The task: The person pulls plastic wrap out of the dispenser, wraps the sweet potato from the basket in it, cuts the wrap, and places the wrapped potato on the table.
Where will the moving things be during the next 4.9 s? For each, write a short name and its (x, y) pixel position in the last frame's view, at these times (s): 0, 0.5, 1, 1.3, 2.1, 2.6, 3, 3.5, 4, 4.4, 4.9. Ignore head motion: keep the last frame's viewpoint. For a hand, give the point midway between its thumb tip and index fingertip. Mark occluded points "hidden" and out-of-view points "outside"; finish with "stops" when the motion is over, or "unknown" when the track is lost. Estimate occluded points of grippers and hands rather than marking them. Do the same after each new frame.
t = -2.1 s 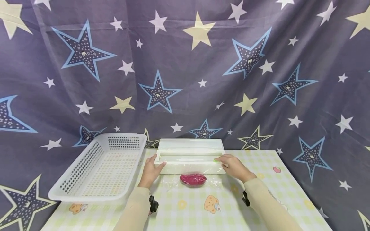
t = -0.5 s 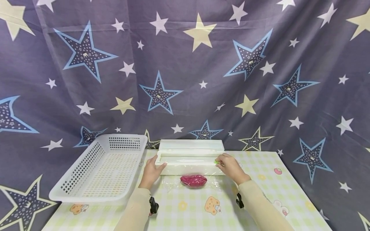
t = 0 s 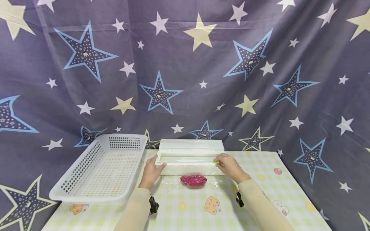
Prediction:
green slide cutter: (215, 162) (214, 162) (213, 162) (211, 162) (210, 161) (210, 162) (209, 162) (210, 162) (207, 162) (206, 162) (203, 162)
right hand: (210, 163) (210, 162) (209, 162) (208, 162) (207, 161) (204, 161) (203, 162) stops

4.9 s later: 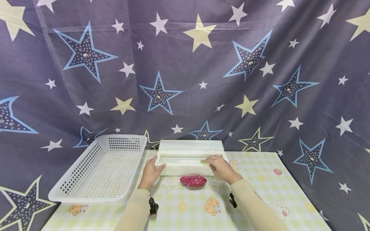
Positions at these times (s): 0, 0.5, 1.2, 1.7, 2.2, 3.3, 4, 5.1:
right hand: (201, 162) (200, 162) (197, 163) (197, 163) (196, 163) (195, 162) (194, 163) (191, 163)

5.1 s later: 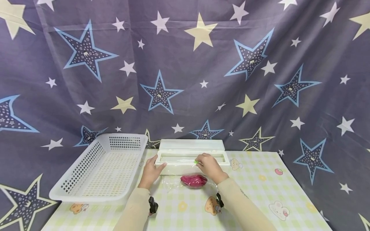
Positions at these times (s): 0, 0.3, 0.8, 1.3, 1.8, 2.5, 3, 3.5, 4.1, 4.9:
green slide cutter: (197, 162) (197, 162) (196, 162) (195, 162) (194, 162) (190, 162) stops
right hand: (191, 162) (191, 162) (191, 162) (191, 162) (191, 162) (189, 162) (188, 161) (186, 159) (183, 162) (183, 162)

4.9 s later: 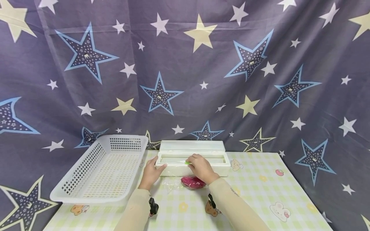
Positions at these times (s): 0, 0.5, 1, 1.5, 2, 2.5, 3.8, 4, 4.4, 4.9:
green slide cutter: (188, 163) (186, 163) (184, 163) (181, 163) (180, 163) (181, 163) (179, 163) (179, 163) stops
right hand: (183, 163) (182, 162) (181, 163) (180, 163) (177, 162) (175, 163) stops

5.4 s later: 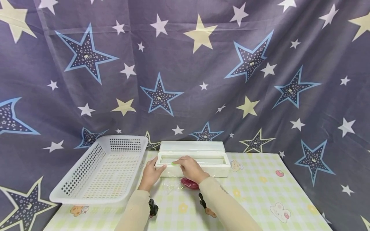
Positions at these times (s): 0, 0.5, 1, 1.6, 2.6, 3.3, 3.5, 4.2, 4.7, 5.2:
green slide cutter: (174, 164) (174, 163) (175, 164) (174, 163) (170, 164) (167, 165) stops
right hand: (173, 163) (171, 161) (169, 164) (169, 164) (168, 163) (167, 164) stops

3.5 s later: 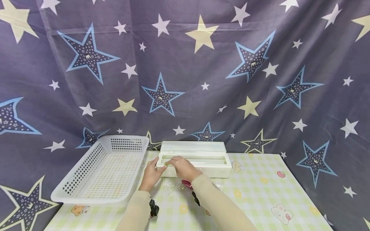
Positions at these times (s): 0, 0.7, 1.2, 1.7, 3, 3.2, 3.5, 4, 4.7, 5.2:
green slide cutter: (168, 165) (168, 164) (167, 164) (167, 164) (159, 164) stops
left hand: (157, 160) (157, 160) (157, 161) (157, 161) (157, 160) (157, 160) (157, 160) (157, 160) (159, 157) (175, 169)
right hand: (167, 164) (165, 161) (165, 163) (165, 163) (162, 165) (162, 162) (164, 162) (174, 164) (189, 171) (195, 175)

